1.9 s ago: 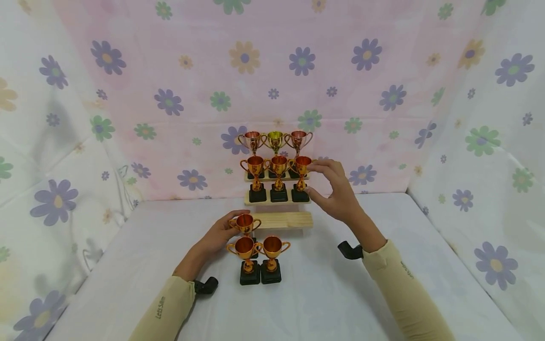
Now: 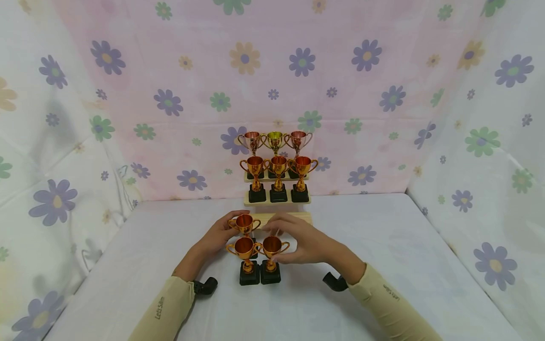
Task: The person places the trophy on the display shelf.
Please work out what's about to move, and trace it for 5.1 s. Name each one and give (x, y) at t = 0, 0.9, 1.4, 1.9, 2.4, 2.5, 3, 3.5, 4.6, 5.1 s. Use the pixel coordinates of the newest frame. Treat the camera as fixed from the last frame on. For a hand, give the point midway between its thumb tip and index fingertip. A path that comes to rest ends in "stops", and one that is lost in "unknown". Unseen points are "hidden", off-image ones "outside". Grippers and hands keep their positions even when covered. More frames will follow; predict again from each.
small gold trophy with black base: (271, 260) (272, 259) (273, 257) (276, 254) (280, 247) (280, 243) (279, 227) (274, 211) (260, 205) (257, 204)
right hand: (260, 246) (260, 250) (261, 247) (265, 242) (269, 233) (270, 230) (270, 215) (264, 201) (249, 192) (245, 192)

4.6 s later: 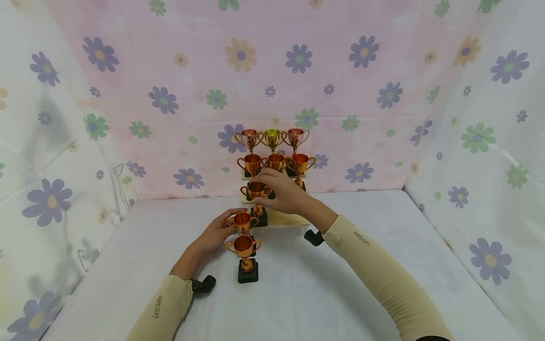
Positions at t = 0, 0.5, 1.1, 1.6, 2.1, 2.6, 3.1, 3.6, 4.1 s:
right hand: (246, 191) (242, 190) (241, 190) (242, 191) (244, 192) (245, 205) (239, 220) (234, 224) (234, 223)

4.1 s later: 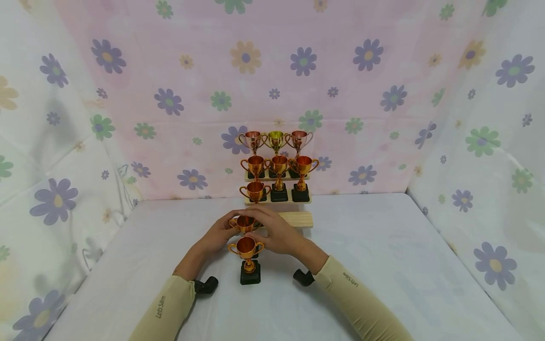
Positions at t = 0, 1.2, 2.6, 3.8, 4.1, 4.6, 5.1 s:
small gold trophy with black base: (247, 232) (255, 230) (273, 211) (279, 204) stops
right hand: (237, 224) (244, 219) (266, 199) (274, 190) stops

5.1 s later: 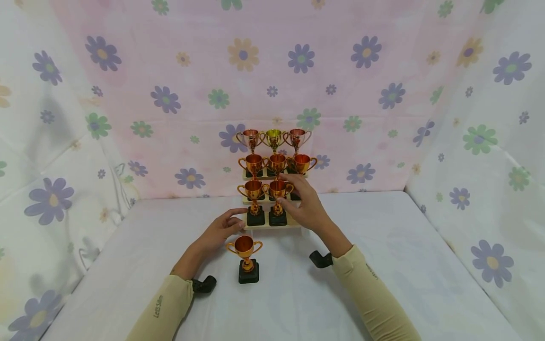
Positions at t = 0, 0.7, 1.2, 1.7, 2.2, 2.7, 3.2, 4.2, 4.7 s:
small gold trophy with black base: (246, 260) (246, 260) (246, 260) (246, 260) (246, 260) (246, 259) (250, 257) (270, 234) (284, 221)
right hand: (273, 187) (272, 187) (255, 208) (237, 239) (234, 251) (233, 251) (235, 248) (259, 222) (275, 209)

